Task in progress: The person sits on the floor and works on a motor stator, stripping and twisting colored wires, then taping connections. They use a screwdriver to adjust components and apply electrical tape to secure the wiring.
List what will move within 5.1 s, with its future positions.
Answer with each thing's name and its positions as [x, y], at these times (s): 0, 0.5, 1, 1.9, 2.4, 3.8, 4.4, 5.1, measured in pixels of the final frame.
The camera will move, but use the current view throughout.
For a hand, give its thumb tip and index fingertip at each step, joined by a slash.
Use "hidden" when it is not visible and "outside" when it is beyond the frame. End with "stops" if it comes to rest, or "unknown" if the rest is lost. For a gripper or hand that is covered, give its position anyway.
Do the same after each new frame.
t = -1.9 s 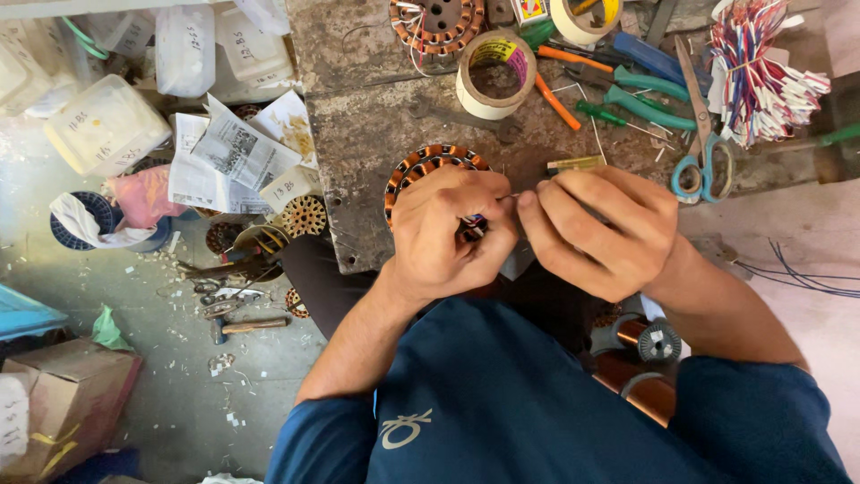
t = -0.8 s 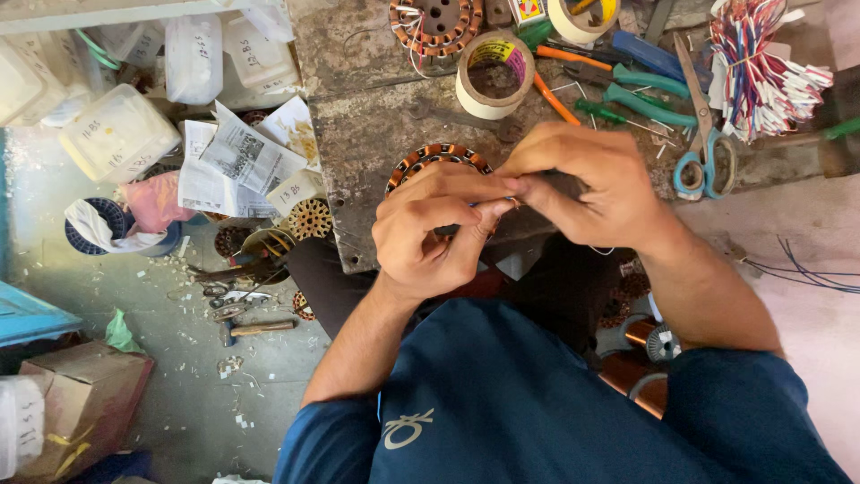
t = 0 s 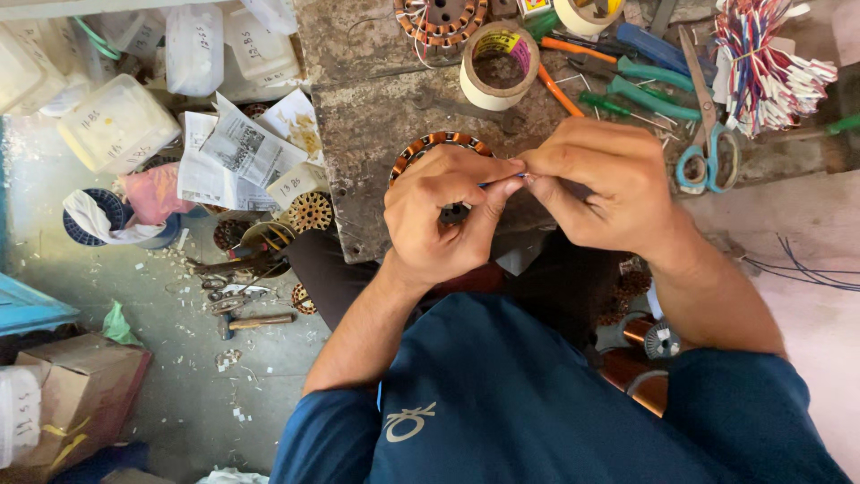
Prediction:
left hand: [519, 179]/[476, 191] [517, 176]/[491, 189] [520, 191]/[478, 196] [431, 212]/[373, 211] [521, 243]/[471, 173] [464, 326]/[461, 323] [494, 343]/[491, 335] [518, 307]/[512, 293]
right hand: [528, 167]/[527, 161] [520, 181]/[532, 156] [532, 183]/[553, 179] [693, 29]/[713, 29] [649, 80]/[675, 44] [478, 182]/[477, 177] [492, 146]/[494, 139] unknown

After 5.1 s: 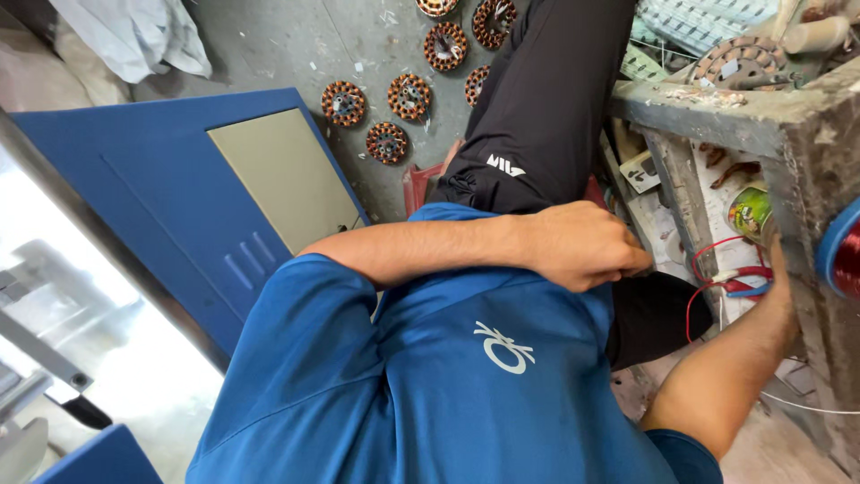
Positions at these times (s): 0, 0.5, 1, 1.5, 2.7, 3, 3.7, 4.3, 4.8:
small white insulation piece: hidden hidden hidden hidden [731, 325] [746, 337] [748, 348] outside outside
left hand: [612, 281]/[623, 266] [634, 272]/[640, 255] [642, 276]/[645, 264] [663, 269]/[685, 253] [707, 328]/[743, 329] [731, 335]/[783, 351] [726, 327]/[795, 370] outside outside

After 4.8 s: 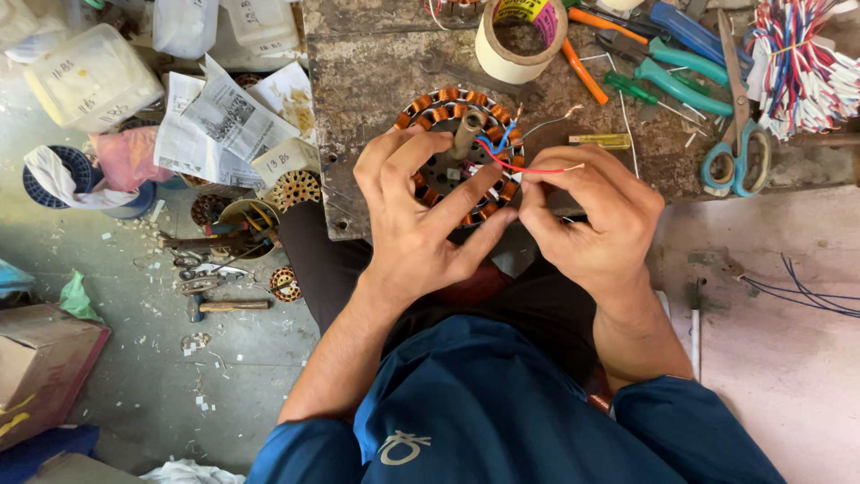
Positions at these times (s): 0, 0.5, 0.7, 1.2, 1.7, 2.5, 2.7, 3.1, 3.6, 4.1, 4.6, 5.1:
small white insulation piece: hidden hidden hidden hidden hidden hidden hidden [498, 270] [510, 296] [501, 288] [500, 282] [520, 221]
left hand: [510, 211]/[493, 172] [503, 209]/[492, 175] [505, 210]/[493, 175] [505, 199]/[461, 166] [461, 153]/[417, 129] [470, 284]/[460, 293] [486, 295]/[483, 291] [494, 294]/[502, 278] [498, 311]/[506, 296] [495, 297]/[496, 288] [494, 291]/[492, 278] [498, 262]/[490, 244]
right hand: [532, 179]/[538, 169] [525, 183]/[525, 169] [527, 186]/[523, 176] [501, 257]/[501, 241] [489, 160]/[488, 142] [504, 151]/[501, 141] [502, 185]/[498, 178] [505, 272]/[504, 269] [516, 288]/[520, 292] [505, 296]/[502, 282] [504, 286]/[508, 281] [525, 227]/[545, 215]

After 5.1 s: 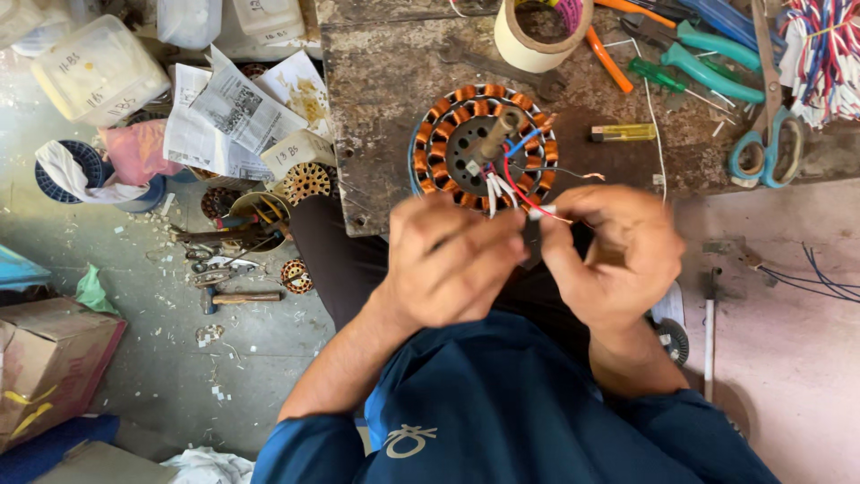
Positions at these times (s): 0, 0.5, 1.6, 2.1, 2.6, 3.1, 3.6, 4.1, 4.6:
copper-wound motor stator with lead wires: [484, 151] [475, 157] [459, 130] [209, 241] [233, 271] [316, 230] [616, 230] [605, 170] [709, 180]
small white insulation piece: [542, 212] [516, 184] hidden hidden hidden hidden hidden hidden hidden
left hand: [519, 255]/[512, 238] [509, 236]/[499, 189] [404, 112]/[394, 92] [159, 271]/[167, 227] [212, 305]/[216, 275] [244, 237]/[278, 218] [513, 163]/[548, 181] [513, 124]/[571, 135] [560, 215]/[579, 212]
right hand: [547, 219]/[570, 206] [522, 195]/[524, 183] [508, 264]/[525, 217] [422, 272]/[408, 257] [359, 200]/[336, 183] [356, 260]/[352, 214] [665, 229]/[668, 195] [554, 290]/[799, 145] [641, 278]/[856, 105]

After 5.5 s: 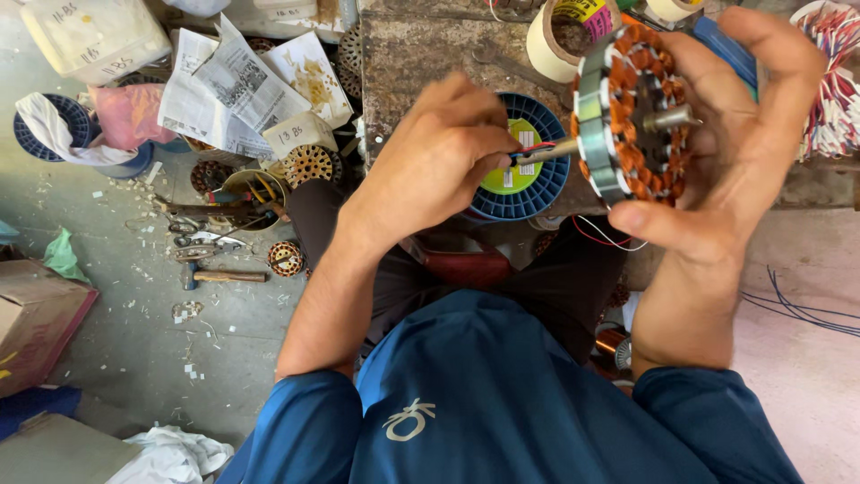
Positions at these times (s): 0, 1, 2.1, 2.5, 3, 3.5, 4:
copper-wound motor stator with lead wires: [632, 121] [606, 115] [571, 115] [524, 142] [518, 150] [527, 145] [540, 146]
yellow lighter: [650, 156] [650, 156] [650, 156] [650, 156] [650, 156] [652, 178] [654, 199]
left hand: [501, 167]/[514, 148] [496, 154]/[527, 68] [497, 174]/[499, 116] [476, 212]/[459, 93] [520, 221]/[512, 178] [547, 195]/[546, 183] [562, 181]/[577, 104]
right hand: [611, 211]/[736, 48] [563, 196]/[704, 41] [531, 200]/[655, 34] [487, 212]/[569, 66] [496, 218]/[575, 94] [607, 159]/[614, 144] [624, 194]/[653, 174]

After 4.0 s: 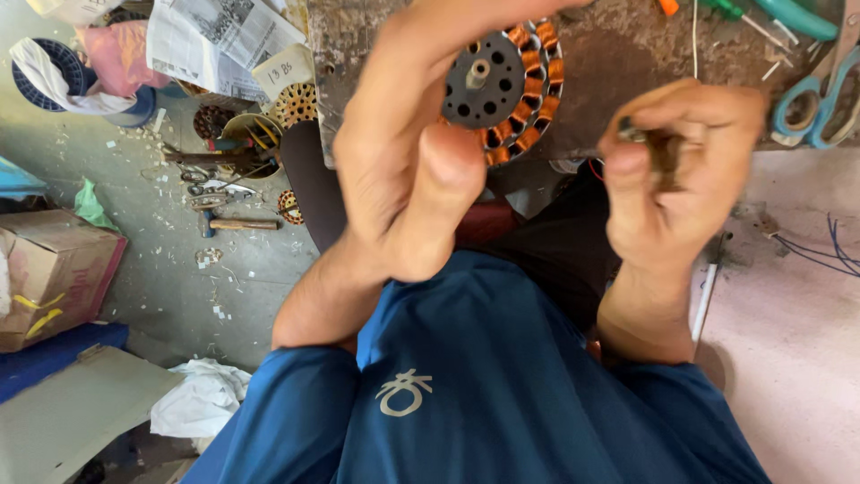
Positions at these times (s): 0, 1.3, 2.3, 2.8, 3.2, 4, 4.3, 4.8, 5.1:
copper-wound motor stator with lead wires: [486, 83] [486, 83] [486, 83] [486, 83] [445, 99] [456, 97] [441, 99] [400, 99] [378, 101]
yellow lighter: [656, 148] [575, 158] [588, 131] [629, 65] [607, 37] stops
left hand: [459, 135]/[509, 13] [521, 128]/[579, 37] [478, 101]/[537, 32] [483, 163]/[464, 140] [503, 161]/[486, 138] [490, 142]/[485, 124] [480, 143]/[477, 127] [470, 154]/[465, 136] [460, 161]/[451, 147]
right hand: [619, 141]/[663, 113] [519, 134]/[592, 133] [542, 125]/[622, 116] [639, 83]/[637, 73] [522, 123]/[510, 120] [527, 136]/[497, 128] [516, 128]/[483, 121] [500, 145]/[499, 124] [519, 132]/[527, 122]

